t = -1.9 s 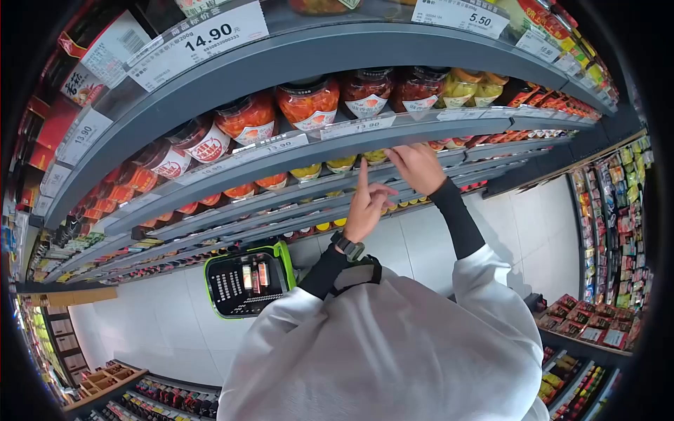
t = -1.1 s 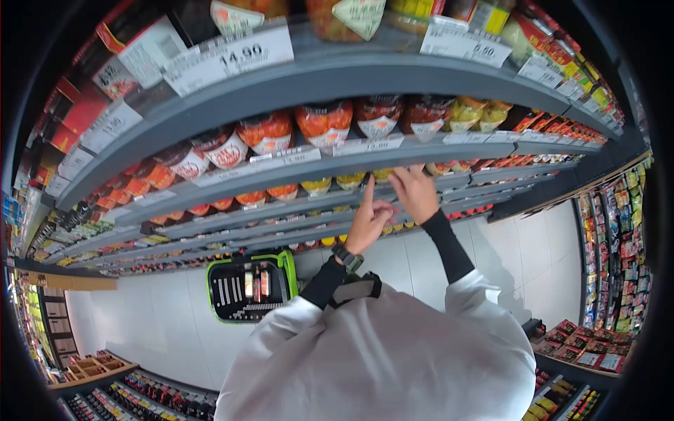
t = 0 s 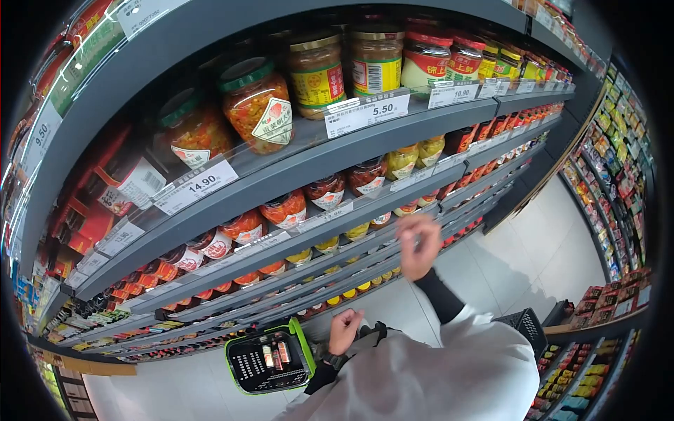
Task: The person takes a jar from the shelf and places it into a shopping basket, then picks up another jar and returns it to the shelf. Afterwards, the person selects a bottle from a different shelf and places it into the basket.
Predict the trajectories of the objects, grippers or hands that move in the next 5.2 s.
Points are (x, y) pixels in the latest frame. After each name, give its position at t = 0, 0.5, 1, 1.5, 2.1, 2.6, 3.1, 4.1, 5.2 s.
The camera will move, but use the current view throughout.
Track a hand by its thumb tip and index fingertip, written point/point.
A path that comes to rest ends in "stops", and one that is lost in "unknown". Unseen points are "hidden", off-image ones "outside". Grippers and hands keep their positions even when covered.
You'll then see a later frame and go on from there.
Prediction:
jar of green pickled peppers with orange lid: (401, 162) (401, 162) (400, 160) (410, 162) (392, 258) (339, 264) (308, 270) stops
left hand: (359, 313)/(357, 322) (397, 288)/(402, 277) (418, 227)/(405, 188) (392, 196)/(413, 180) (395, 287)/(379, 232) (364, 284)/(340, 249) (332, 288)/(323, 267) (328, 296)/(327, 267) (326, 294)/(325, 269)
right hand: (405, 230)/(407, 231) (408, 170)/(410, 130) (396, 177)/(395, 135) (406, 173)/(413, 141) (388, 278)/(386, 236) (334, 288)/(324, 237) (309, 286)/(301, 243) (302, 277)/(287, 244) (297, 252)/(281, 252)

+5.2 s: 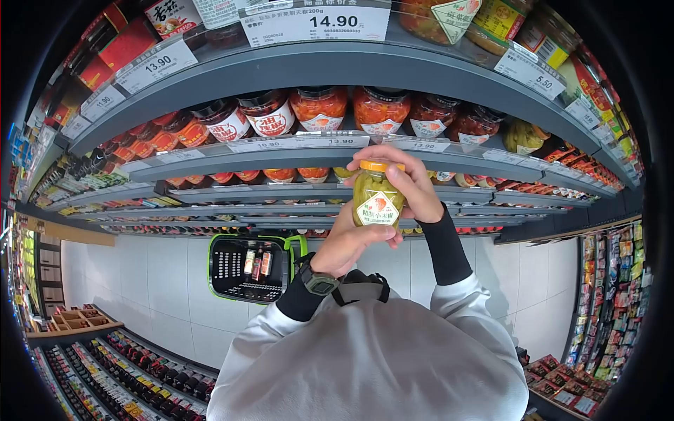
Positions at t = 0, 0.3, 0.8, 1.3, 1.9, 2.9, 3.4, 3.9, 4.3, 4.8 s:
jar of green pickled peppers with orange lid: (377, 195) (378, 194) (378, 196) (380, 199) (384, 203) (383, 202) (373, 223) (374, 219) (374, 222) (370, 230)
left hand: (392, 228)/(395, 199) (396, 227)/(398, 197) (397, 233)/(396, 200) (399, 234)/(397, 205) (402, 242)/(395, 202) (401, 244)/(399, 204) (333, 236)/(403, 230) (371, 231)/(389, 212) (336, 205)/(404, 225) (362, 240)/(391, 228)
right hand: (386, 166)/(360, 158) (382, 163)/(356, 160) (387, 163)/(361, 160) (391, 165)/(362, 162) (386, 174)/(367, 167) (381, 170)/(365, 168) (384, 196)/(351, 190) (359, 200)/(355, 187) (369, 187)/(351, 188) (372, 215)/(343, 191)

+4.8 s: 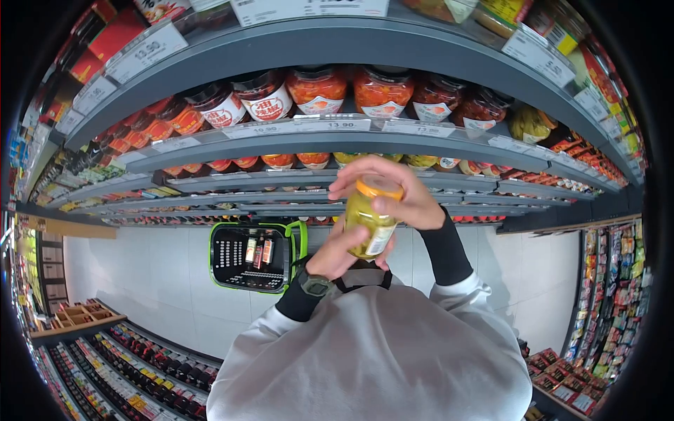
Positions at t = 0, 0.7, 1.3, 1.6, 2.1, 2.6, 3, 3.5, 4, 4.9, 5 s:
jar of green pickled peppers with orange lid: (372, 218) (332, 227) (321, 246) (315, 249) (251, 284) (237, 282) (252, 270) (272, 261) (272, 266) (268, 270) (267, 270)
black shopping basket with green rim and handle: (256, 256) (256, 256) (247, 258) (245, 259) (243, 259) (246, 261) (262, 258) (266, 256) stops
left hand: (363, 228)/(394, 215) (340, 246)/(312, 219) (284, 291)/(274, 290) (249, 288)/(244, 295) (216, 281)/(215, 287) (201, 296)/(203, 298) (239, 293)/(236, 294) (243, 287)/(239, 287) (240, 288)/(236, 287) stops
right hand: (374, 201)/(343, 176) (324, 241)/(325, 211) (317, 254)/(315, 230) (310, 256)/(310, 233) (246, 292)/(246, 272) (232, 286)/(235, 271) (250, 275)/(248, 262) (273, 265)/(267, 256) (275, 268)/(267, 265) stops

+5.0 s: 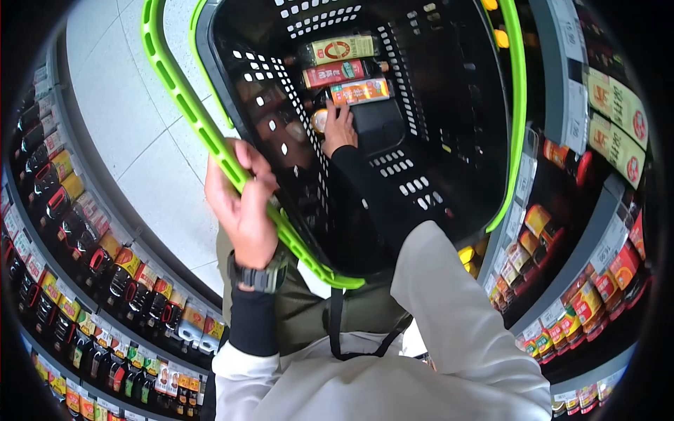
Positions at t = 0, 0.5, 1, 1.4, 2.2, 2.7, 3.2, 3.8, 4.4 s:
black shopping basket with green rim and handle: (356, 121) (467, 158) hidden hidden hidden outside outside hidden hidden
left hand: (263, 174)/(249, 156) (257, 229)/(244, 240) unknown
right hand: (330, 139)/(331, 105) (437, 375)/(445, 375) outside outside outside outside outside outside outside

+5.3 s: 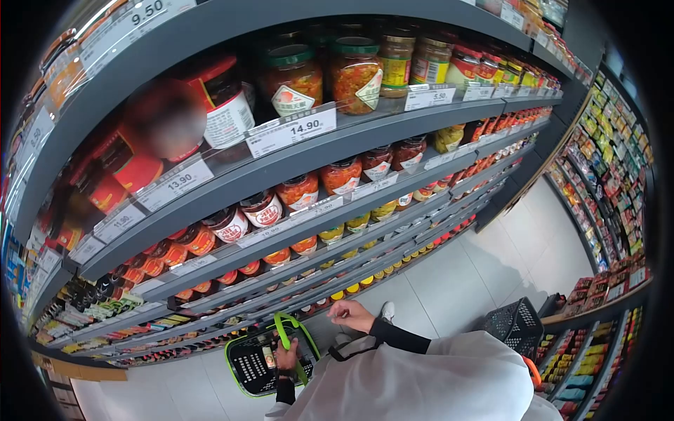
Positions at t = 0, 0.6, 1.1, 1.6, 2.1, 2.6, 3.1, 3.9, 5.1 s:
jar of red chopped chili with orange lid: (277, 257) (277, 257) (277, 257) (277, 257) (277, 257) (277, 257) (273, 253) (293, 292) (310, 316)
left hand: (295, 340)/(291, 339) (296, 336)/(292, 337) (298, 336)/(294, 338) (298, 341)/(286, 340) (287, 336)/(275, 333) (278, 328)/(265, 325) (287, 303)/(270, 290) (304, 306)/(278, 275) (283, 317)/(317, 301)
right hand: (332, 321)/(331, 315) (323, 326)/(323, 325) (325, 327)/(324, 326) (341, 303)/(339, 300) (322, 270)/(316, 262) (280, 267)/(271, 242) (278, 268)/(266, 238) (298, 304)/(276, 284) (294, 298)/(284, 294)

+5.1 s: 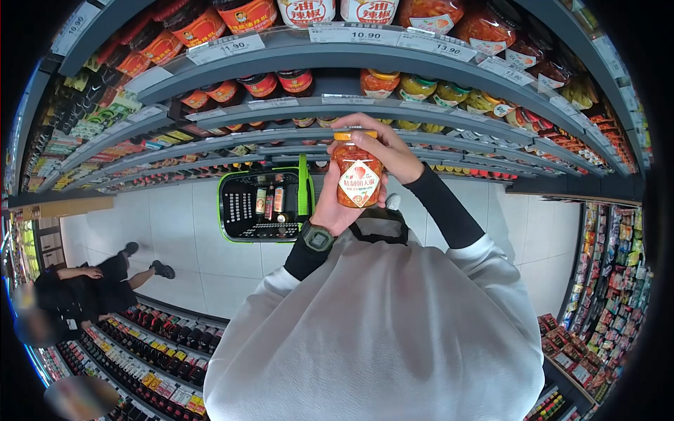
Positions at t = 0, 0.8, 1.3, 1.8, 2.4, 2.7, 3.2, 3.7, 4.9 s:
jar of red chopped chili with orange lid: (358, 171) (372, 175) (385, 164) (402, 127) (347, 110) (340, 100) (336, 107) (319, 125) (317, 128)
black shopping basket with green rim and handle: (265, 205) (265, 205) (265, 205) (273, 193) (256, 195) (249, 197) (245, 195) (228, 185) (228, 185)
left hand: (322, 158)/(374, 156) (331, 156)/(389, 155) (366, 150)/(386, 158) (322, 176)/(312, 181) (290, 177)/(283, 189) (289, 184)/(282, 198) (286, 184)/(274, 181) (273, 150)/(293, 143) (281, 123)/(336, 121)
right hand: (351, 137)/(336, 128) (378, 139)/(348, 128) (381, 145)/(368, 135) (390, 140)/(389, 112) (333, 123)/(342, 94) (330, 105)/(346, 82) (330, 100)/(340, 83) (314, 104)/(310, 100) (308, 88)/(292, 95)

